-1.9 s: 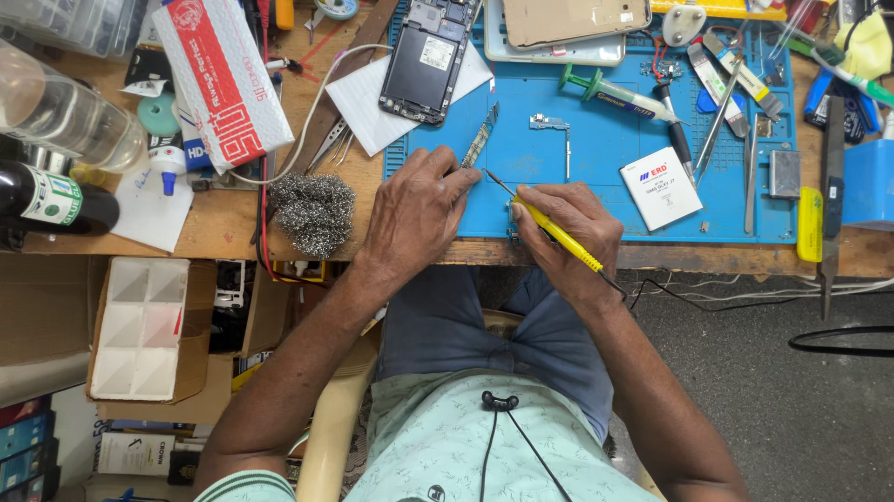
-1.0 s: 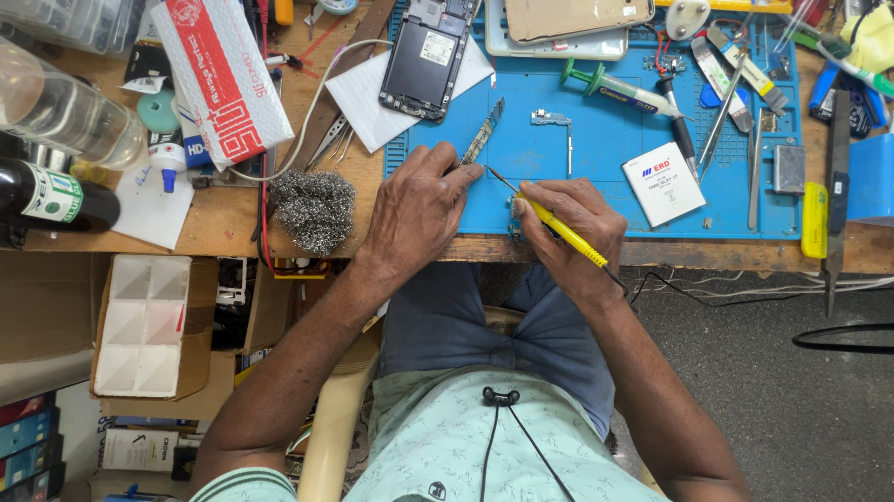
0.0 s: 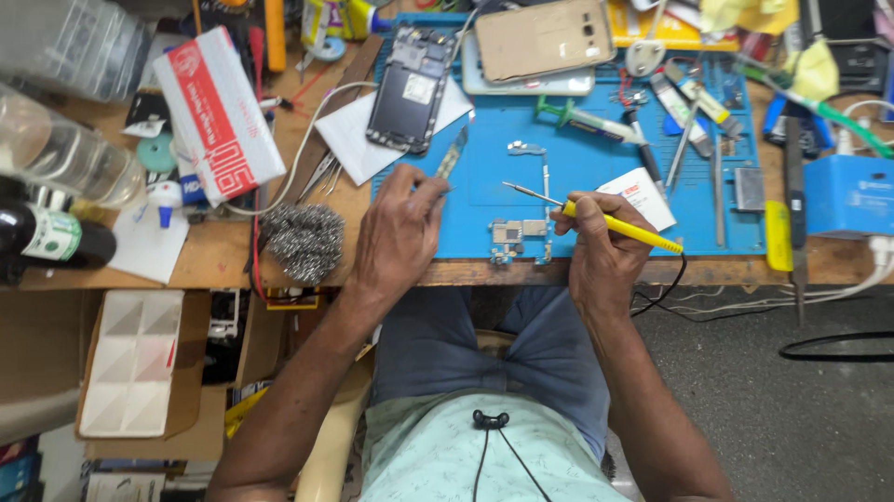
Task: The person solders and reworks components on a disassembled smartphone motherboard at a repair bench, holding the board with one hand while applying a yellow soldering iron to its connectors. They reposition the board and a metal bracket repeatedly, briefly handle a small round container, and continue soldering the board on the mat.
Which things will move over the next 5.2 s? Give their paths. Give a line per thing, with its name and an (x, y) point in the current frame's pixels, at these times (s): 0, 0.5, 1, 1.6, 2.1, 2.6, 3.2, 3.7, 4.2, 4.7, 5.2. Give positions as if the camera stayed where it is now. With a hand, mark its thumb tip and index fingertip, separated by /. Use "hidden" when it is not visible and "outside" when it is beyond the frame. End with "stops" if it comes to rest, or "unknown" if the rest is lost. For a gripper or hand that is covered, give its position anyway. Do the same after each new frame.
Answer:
yellow soldering iron: (603, 220) (634, 219) (664, 220) (603, 213) (592, 217) stops
blue L-shaped phone motherboard: (525, 229) (525, 229) (523, 242) (520, 247) stops
left hand: (441, 201)/(446, 182) (503, 275)/(506, 215) (499, 284)/(500, 237) (499, 235)/(505, 182) (506, 235)/(513, 177) stops
right hand: (586, 201)/(578, 195) (634, 204)/(609, 202) (653, 206)/(644, 195) (567, 199)/(575, 181) (559, 206)/(566, 189) (560, 214)/(568, 196) stops

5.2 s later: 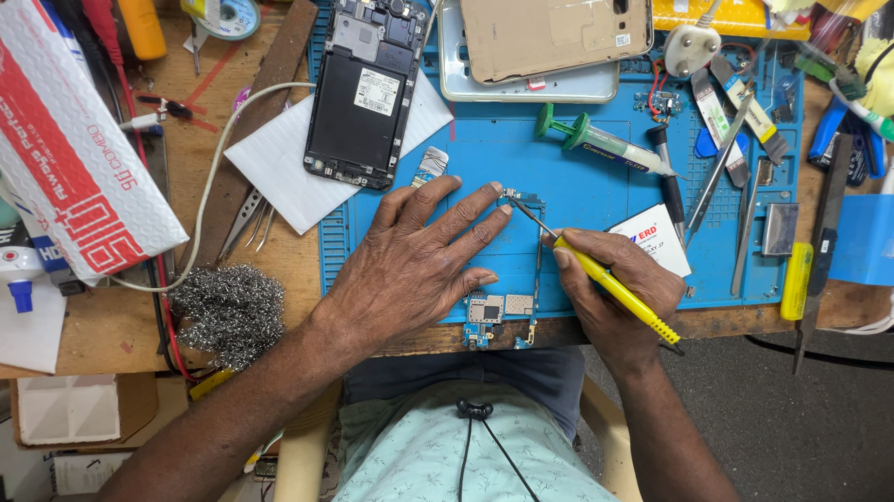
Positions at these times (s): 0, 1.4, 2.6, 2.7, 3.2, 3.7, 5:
yellow soldering iron: (598, 272) (600, 274) (594, 274) (594, 275) (560, 338) (691, 311) (589, 286)
blue L-shaped phone motherboard: (510, 304) (509, 305) (509, 305) (509, 306) (511, 307) (561, 299) (557, 303)
left hand: (492, 286)/(502, 215) (493, 287)/(500, 212) (492, 286)/(499, 214) (492, 285)/(500, 212) (473, 265)/(494, 211) (479, 277)/(492, 227) (485, 282)/(494, 228)
right hand: (564, 252)/(570, 234) (565, 250)/(572, 234) (559, 251)/(568, 235) (558, 253)/(568, 237) (508, 340)/(523, 315) (651, 309)/(669, 266) (545, 270)/(557, 247)

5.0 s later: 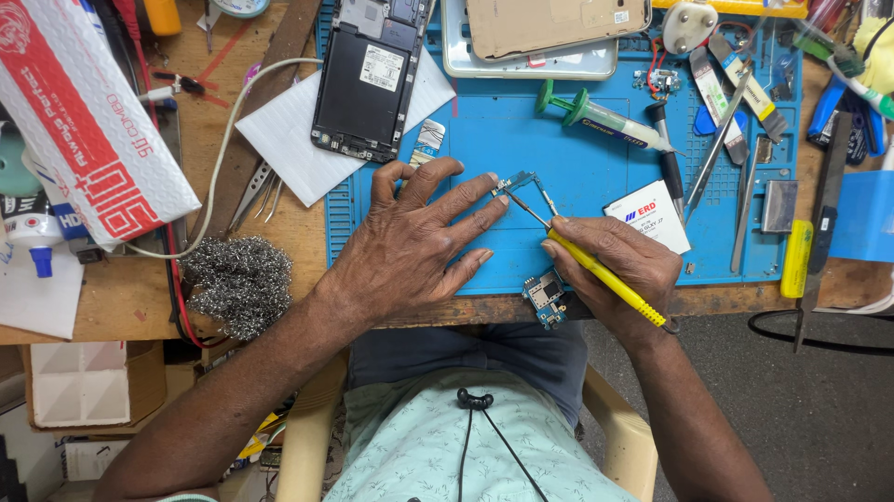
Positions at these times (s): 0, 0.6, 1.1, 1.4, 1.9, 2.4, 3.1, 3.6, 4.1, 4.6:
yellow soldering iron: (590, 262) (596, 247) (559, 235) (566, 230) (561, 235) (555, 238) (554, 240) (560, 235) (626, 254) (590, 261)
right hand: (546, 248)/(558, 224) (559, 232)/(553, 208) (527, 238)/(524, 203) (534, 236)/(530, 198) (529, 239)/(526, 201) (527, 246)/(524, 205) (524, 244)/(519, 203) (528, 239)/(524, 200) (589, 231)/(592, 204) (550, 246)/(555, 222)

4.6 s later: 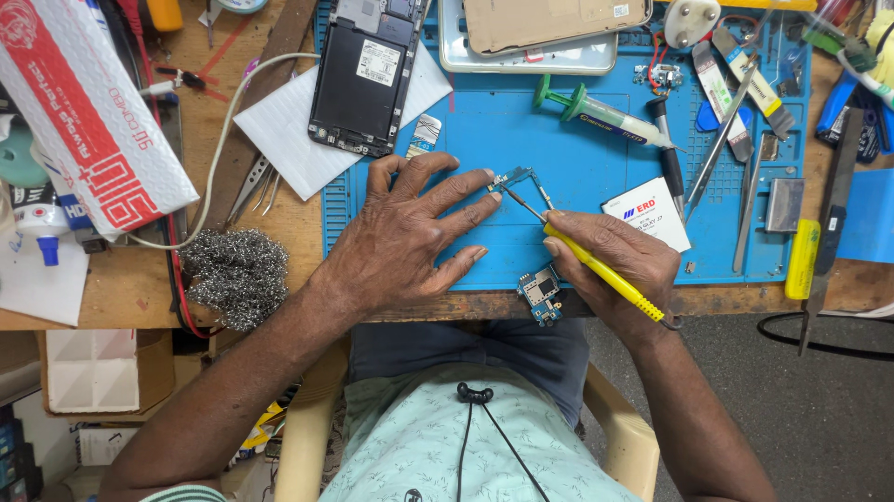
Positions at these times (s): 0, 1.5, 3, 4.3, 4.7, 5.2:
yellow soldering iron: (587, 258) (593, 255) (620, 291) (652, 330) (688, 334) (659, 301)
blue L-shaped phone motherboard: (555, 275) (555, 274) (558, 271) (452, 229) (462, 219) (462, 233)
left hand: (479, 255)/(492, 203) (478, 255)/(491, 203) (470, 234)/(484, 181) (375, 230)/(449, 216) (498, 229)/(487, 205) (525, 268)/(530, 221)
right hand: (547, 243)/(552, 218) (551, 239)/(556, 217) (549, 313)/(602, 241) (624, 313)/(641, 267) (682, 342)/(687, 275) (633, 279)/(651, 258)

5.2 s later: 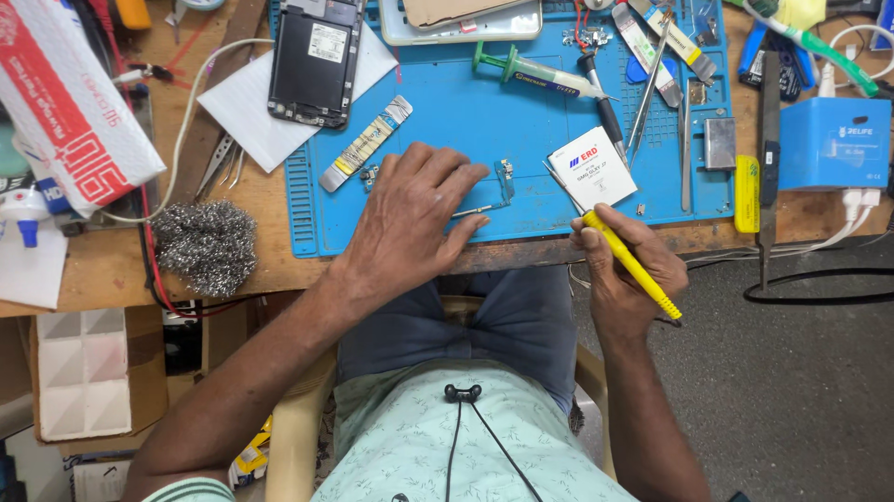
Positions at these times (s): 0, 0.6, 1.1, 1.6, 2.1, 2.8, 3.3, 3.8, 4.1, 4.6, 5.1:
yellow soldering iron: (616, 245) (595, 251) (596, 240) (597, 234) (605, 226) (601, 227) (590, 237) (586, 235) (587, 235) (587, 230) (590, 226)
blue L-shaped phone motherboard: (419, 192) (425, 197) (417, 204) (415, 206) (420, 205) (454, 240) (462, 254) stops
left hand: (482, 223)/(481, 175) (500, 210)/(491, 159) (454, 229)/(435, 156) (411, 242)/(403, 178) (397, 197)/(411, 178) (405, 253)/(418, 232) (428, 279)/(440, 257) (427, 285)/(441, 260) stops
right hand: (589, 227)/(603, 206) (571, 226)/(581, 211) (571, 219)/(579, 204) (572, 215)/(581, 197) (580, 210)/(589, 189) (568, 205)/(577, 194) (554, 210)/(562, 206) (549, 211)/(557, 207) (552, 210)/(560, 208) (556, 206)/(562, 205) (558, 204)/(563, 201)

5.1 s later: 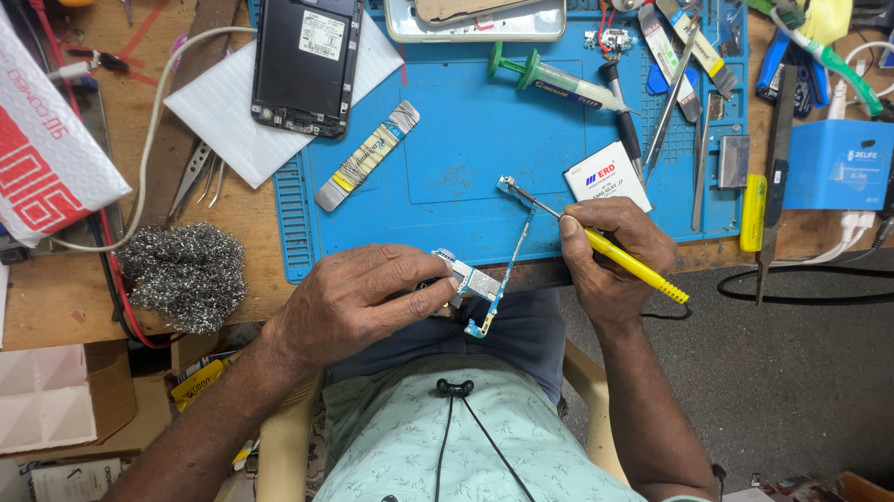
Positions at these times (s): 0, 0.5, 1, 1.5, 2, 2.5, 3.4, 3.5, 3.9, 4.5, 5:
yellow soldering iron: (602, 245) (605, 244) (643, 226) (627, 232) (633, 228) (622, 231) (621, 226) (626, 223) (631, 218) (659, 216) (481, 301)
blue L-shaped phone motherboard: (475, 280) (475, 280) (500, 286) (515, 279) (513, 281) (519, 277) (520, 280) (521, 280) (522, 281) (481, 231) (471, 222)
left hand: (438, 314)/(452, 286) (432, 307)/(452, 283) (468, 321)/(485, 296) (503, 344)/(504, 216) (502, 350)/(505, 211) (504, 349)/(508, 207) (504, 351)/(509, 212) (504, 350)/(510, 213) (504, 351)/(512, 214) (473, 287)/(482, 195) (218, 298)/(171, 238)
right hand: (569, 220)/(574, 217) (573, 217)/(576, 214) (621, 208)/(625, 200) (591, 216)/(599, 203) (594, 205)/(599, 204) (576, 206)/(582, 205) (576, 202)/(581, 201) (582, 199)/(585, 201) (590, 197)/(591, 201) (620, 194)/(619, 194) (445, 288)/(442, 268)

